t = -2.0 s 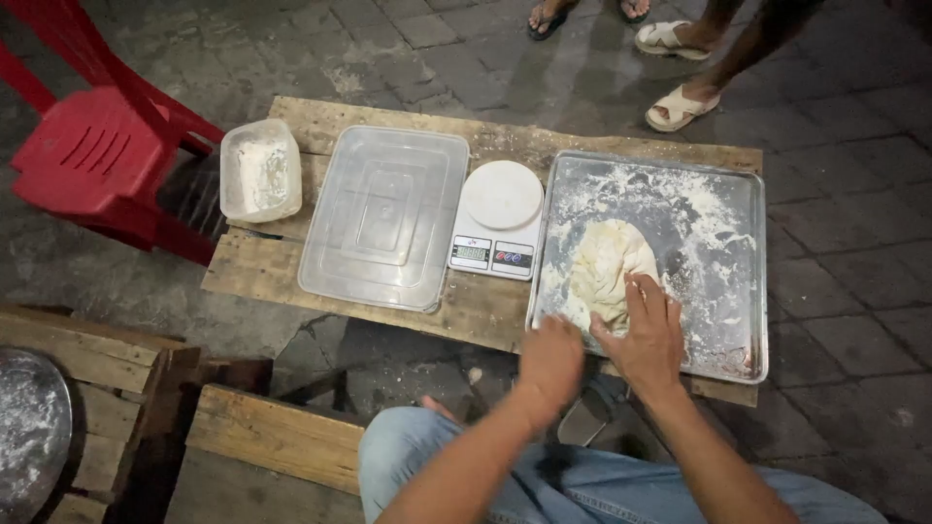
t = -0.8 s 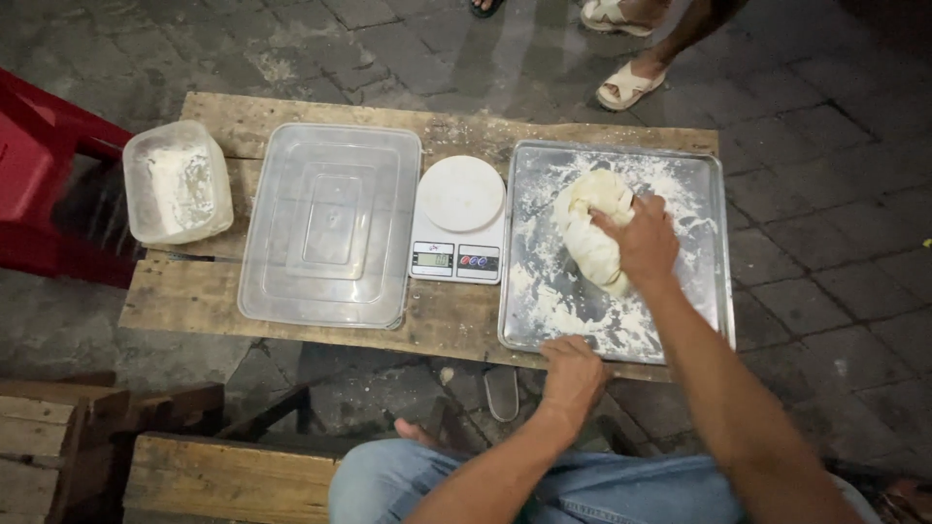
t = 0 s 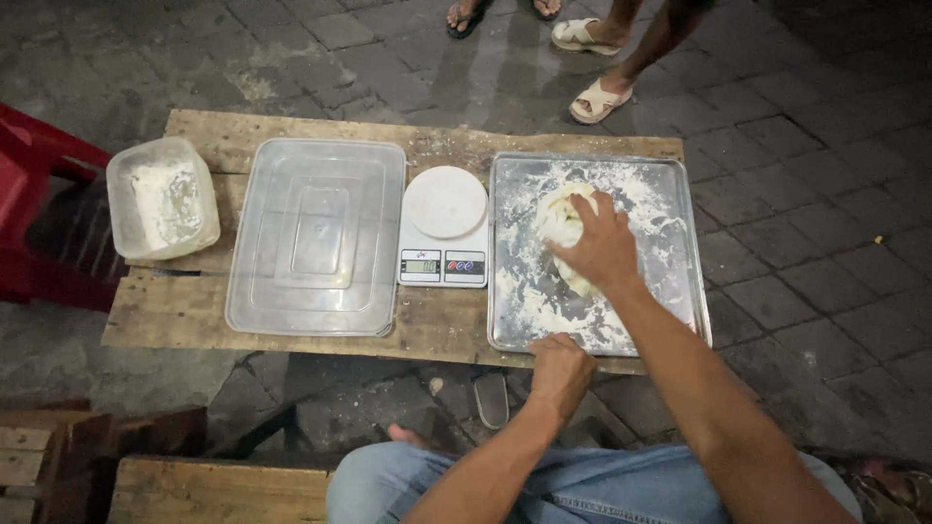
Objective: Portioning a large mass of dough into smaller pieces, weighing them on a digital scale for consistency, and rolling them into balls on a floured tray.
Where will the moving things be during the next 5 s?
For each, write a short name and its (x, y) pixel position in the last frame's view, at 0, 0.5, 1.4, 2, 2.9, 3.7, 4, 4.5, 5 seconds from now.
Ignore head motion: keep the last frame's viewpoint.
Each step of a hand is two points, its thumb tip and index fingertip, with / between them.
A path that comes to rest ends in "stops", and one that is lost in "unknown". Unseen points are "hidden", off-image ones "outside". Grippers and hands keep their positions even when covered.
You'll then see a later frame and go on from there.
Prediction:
large mass of dough: (574, 233) (592, 240) (595, 240) (581, 273) (568, 238) (573, 261) (568, 251) (577, 218) (595, 237)
left hand: (567, 351)/(556, 346) (566, 351)/(557, 352) (563, 350)/(555, 351) (572, 353)/(564, 357) (573, 362)/(559, 368) (570, 351)/(565, 357) (569, 349)/(562, 356) (571, 359)/(560, 359) (563, 354)/(556, 361)
right hand: (543, 241)/(573, 195) (591, 242)/(617, 232) (576, 244)/(587, 223) (580, 274)/(578, 249) (579, 190)/(589, 192) (531, 293)/(586, 241) (538, 272)/(580, 235) (573, 181)/(597, 200) (614, 215)/(643, 191)

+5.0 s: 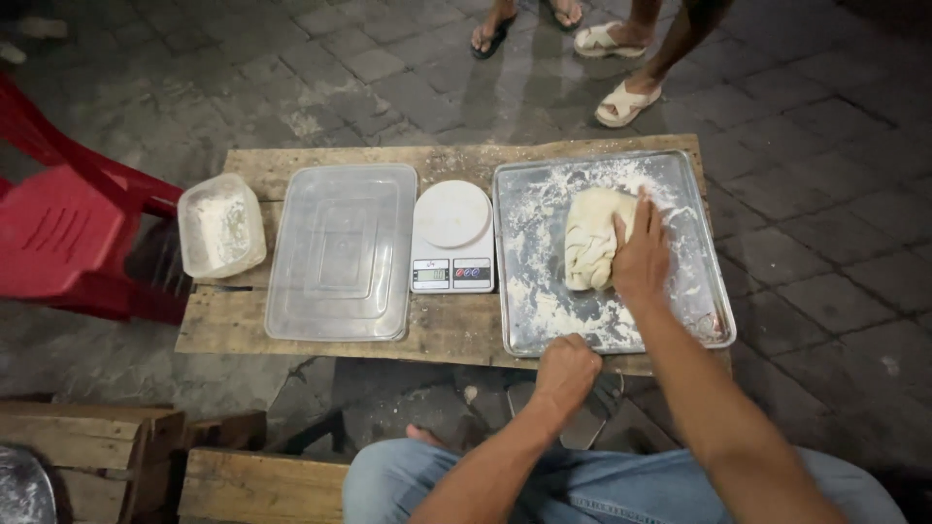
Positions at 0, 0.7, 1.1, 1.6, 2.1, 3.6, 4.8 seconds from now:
large mass of dough: (599, 237) (614, 280) (602, 275) (584, 250) stops
left hand: (580, 356)/(573, 362) (579, 352)/(576, 354) (592, 350)/(593, 347) (598, 356)/(596, 355) (589, 352)/(594, 351) (562, 287)/(569, 247) (574, 271)/(554, 248)
right hand: (615, 215)/(642, 189) (604, 351)/(619, 313) (591, 323)/(593, 254) (551, 223)/(595, 227) (570, 236)/(602, 225) (556, 306)/(560, 262) (573, 302)/(568, 245)

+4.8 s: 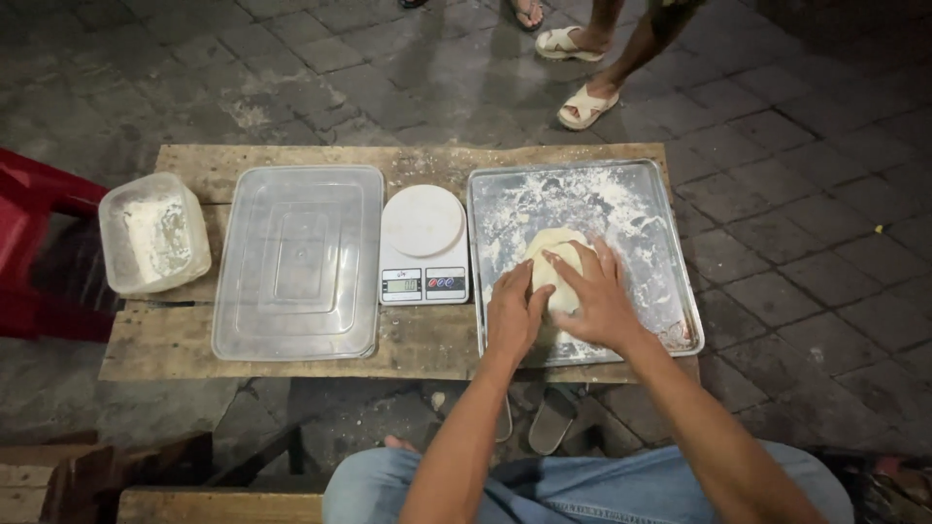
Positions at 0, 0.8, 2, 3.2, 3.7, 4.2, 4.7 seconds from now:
large mass of dough: (558, 266) (542, 257) (551, 241) (577, 276) (581, 279) (566, 242) (576, 266)
left hand: (553, 285)/(531, 260) (558, 379)/(572, 365) (574, 366)/(570, 362) (575, 366)/(569, 359) (575, 357)/(571, 359) (574, 365)/(569, 359) (568, 363)/(568, 359)
right hand: (552, 317)/(547, 258) (512, 252)/(548, 233) (580, 224)/(575, 214) (574, 240)/(577, 221) (556, 296)/(580, 264) (542, 215)/(576, 214) (549, 280)/(579, 254)

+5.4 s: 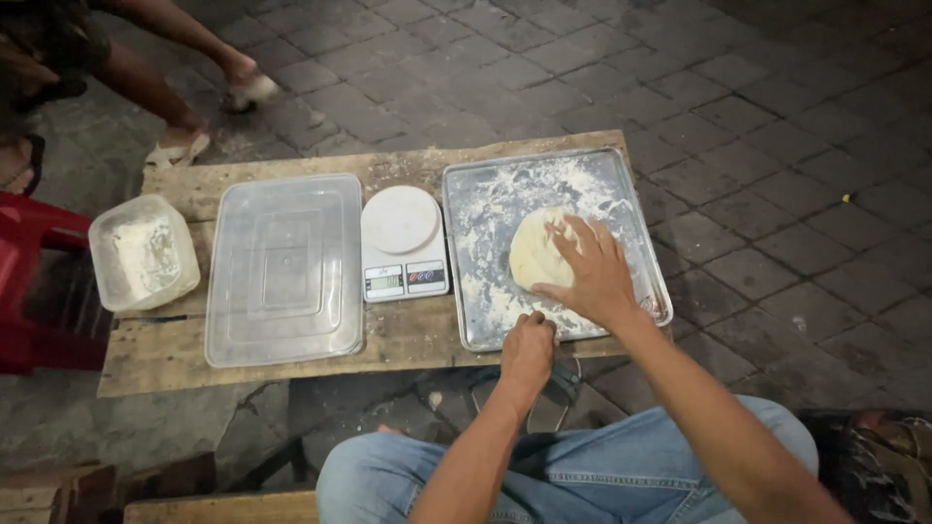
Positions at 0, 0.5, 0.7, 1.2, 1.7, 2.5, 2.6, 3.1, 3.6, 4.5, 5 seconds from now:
large mass of dough: (548, 250) (538, 233) (537, 222) (534, 232) (541, 241) (534, 252) (528, 249) (514, 241) (518, 242) (523, 230) (530, 243)
right hand: (534, 288)/(548, 227) (503, 244)/(533, 197) (500, 197)/(539, 185) (517, 248)/(547, 214) (548, 294)/(564, 231) (543, 283)/(557, 235) (531, 274)/(550, 227) (488, 236)/(521, 206) (495, 235)/(521, 201) (523, 187)/(535, 201) (554, 275)/(573, 234)

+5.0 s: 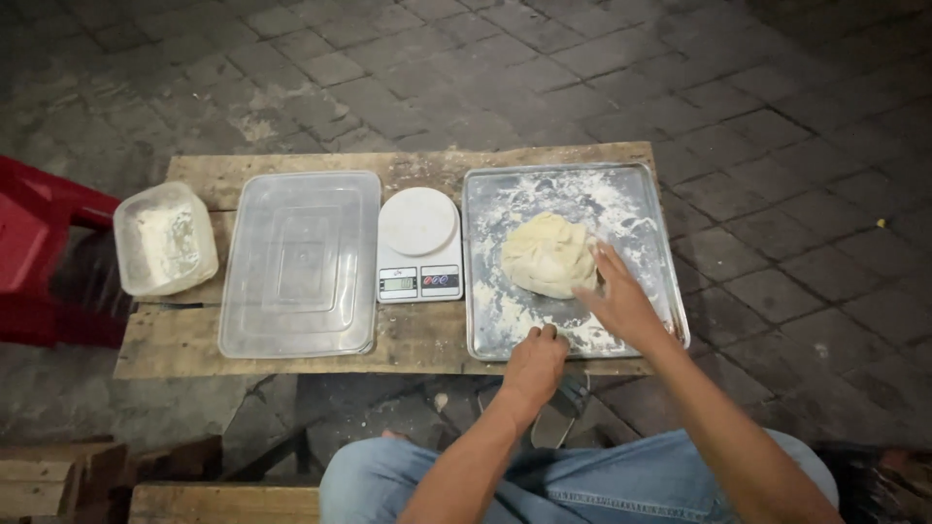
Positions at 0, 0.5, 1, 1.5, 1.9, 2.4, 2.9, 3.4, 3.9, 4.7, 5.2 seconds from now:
small piece of dough: hidden hidden hidden hidden hidden hidden hidden hidden (589, 283) (576, 257) (475, 243)
left hand: (554, 357)/(555, 352) (463, 283)/(401, 261) (464, 284)/(378, 258) (429, 273)/(353, 275) (423, 277)/(375, 269) (549, 300)/(558, 253) (556, 306)/(573, 256) (559, 307)/(579, 264) (551, 307)/(578, 263) (579, 279)/(569, 249) (482, 247)/(472, 233)
right hand: (572, 292)/(594, 250) (522, 287)/(547, 224) (521, 281)/(547, 218) (517, 290)/(547, 228) (542, 275)/(565, 228) (574, 295)/(594, 270) (581, 285)/(592, 272) (584, 293)/(591, 279) (584, 294)/(589, 280) (599, 256)/(591, 255) (589, 257)/(587, 255)

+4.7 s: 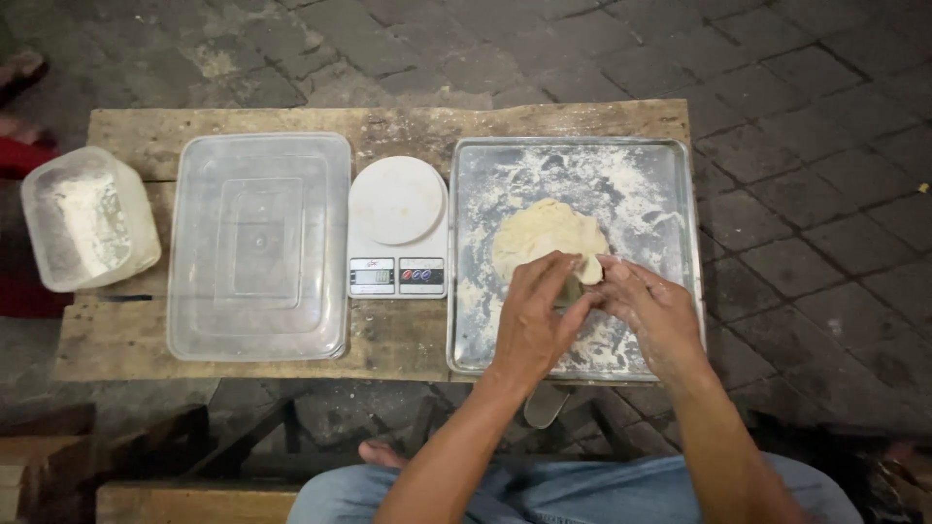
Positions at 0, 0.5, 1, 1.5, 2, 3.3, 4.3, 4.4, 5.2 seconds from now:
small piece of dough: (590, 269) (463, 241) (397, 164) (397, 174) (396, 184) (383, 197) (407, 198) (465, 249) (561, 315)
left hand: (592, 297)/(580, 259) (473, 248)/(461, 227) (413, 234)/(407, 219) (438, 154)/(442, 150) (399, 192)/(396, 186) (523, 339)/(533, 341) (404, 205)/(401, 198) (463, 261)/(468, 250) (559, 326)/(566, 305)
right hand: (617, 267)/(607, 260) (606, 272)/(603, 266) (600, 273)/(598, 267) (610, 266)/(601, 264) (606, 264)/(606, 262) (605, 336)/(596, 324) (562, 324)/(565, 322) (555, 330)/(562, 311) (570, 315)/(571, 306)

